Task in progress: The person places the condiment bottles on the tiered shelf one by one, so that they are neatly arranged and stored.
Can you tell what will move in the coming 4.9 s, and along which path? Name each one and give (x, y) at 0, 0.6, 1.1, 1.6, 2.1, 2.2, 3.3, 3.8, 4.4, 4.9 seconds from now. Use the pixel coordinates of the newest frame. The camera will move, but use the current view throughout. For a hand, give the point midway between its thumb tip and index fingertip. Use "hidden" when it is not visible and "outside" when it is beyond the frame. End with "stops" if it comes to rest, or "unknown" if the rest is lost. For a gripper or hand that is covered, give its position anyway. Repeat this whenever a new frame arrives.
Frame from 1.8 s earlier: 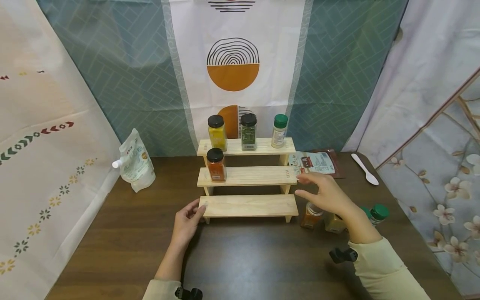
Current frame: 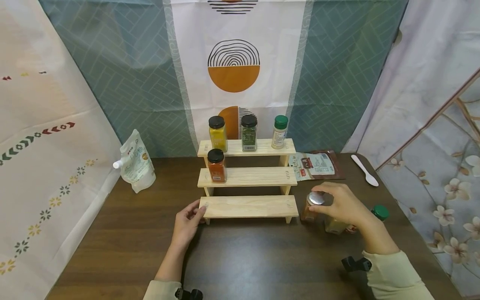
silver-lidded jar of brown spice: (312, 208) (307, 188) (295, 177) (275, 168) (260, 166) (256, 165) (249, 165) stops
right hand: (309, 201) (306, 181) (293, 170) (270, 160) (253, 158) (249, 157) (250, 157) (265, 164) (283, 172) (295, 179)

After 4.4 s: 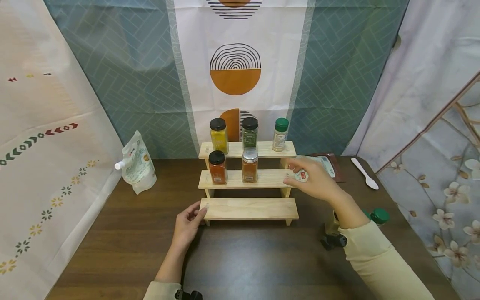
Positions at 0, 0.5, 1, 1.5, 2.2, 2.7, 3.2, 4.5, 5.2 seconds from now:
black-lidded jar of beige spice: (332, 224) (332, 224) (332, 224) (332, 224) (332, 224) (339, 222) (339, 222) (329, 206) (316, 182)
right hand: (283, 174) (296, 181) (308, 188) (318, 195) (328, 203) (331, 214) (334, 217) (327, 198) (315, 174)

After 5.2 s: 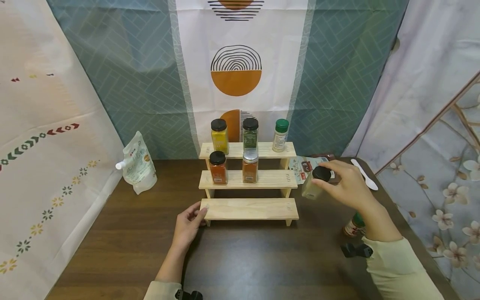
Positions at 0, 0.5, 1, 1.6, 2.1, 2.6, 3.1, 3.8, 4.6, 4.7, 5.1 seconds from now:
black-lidded jar of beige spice: (316, 182) (306, 172) (292, 169) (283, 166) stops
green-capped shaker with red label: (355, 224) (355, 224) (355, 224) (355, 224) (355, 224) (355, 224) (355, 224) (355, 224) (358, 224) (358, 224) (350, 216)
right hand: (315, 174) (304, 163) (289, 159) (277, 156) (282, 158) (298, 177) (312, 187) (337, 194) (355, 216) (356, 217) (347, 209)

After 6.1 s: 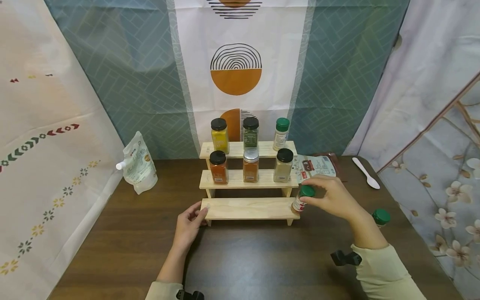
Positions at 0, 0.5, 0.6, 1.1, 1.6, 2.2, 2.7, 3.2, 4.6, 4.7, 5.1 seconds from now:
green-capped shaker with red label: (302, 199) (282, 200) (279, 200) (259, 198) (244, 198) (235, 199) stops
right hand: (300, 193) (277, 195) (274, 194) (252, 193) (237, 193) (226, 194) (243, 195) (271, 193) (351, 198) (355, 200) (361, 210)

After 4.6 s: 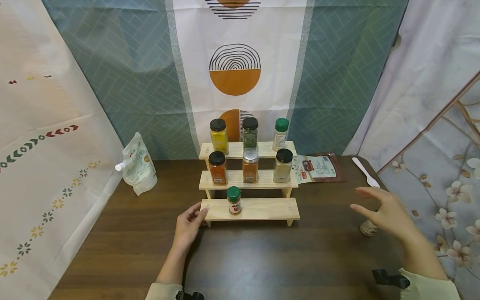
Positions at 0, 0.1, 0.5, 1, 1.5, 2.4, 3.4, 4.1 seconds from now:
green-capped shaker with pale spice: (370, 227) (370, 227) (370, 227) (375, 223) (371, 219) (335, 200) (295, 194) (272, 197)
right hand: (351, 198) (355, 201) (361, 210) (372, 217) (373, 214) (336, 196) (294, 189) (268, 193)

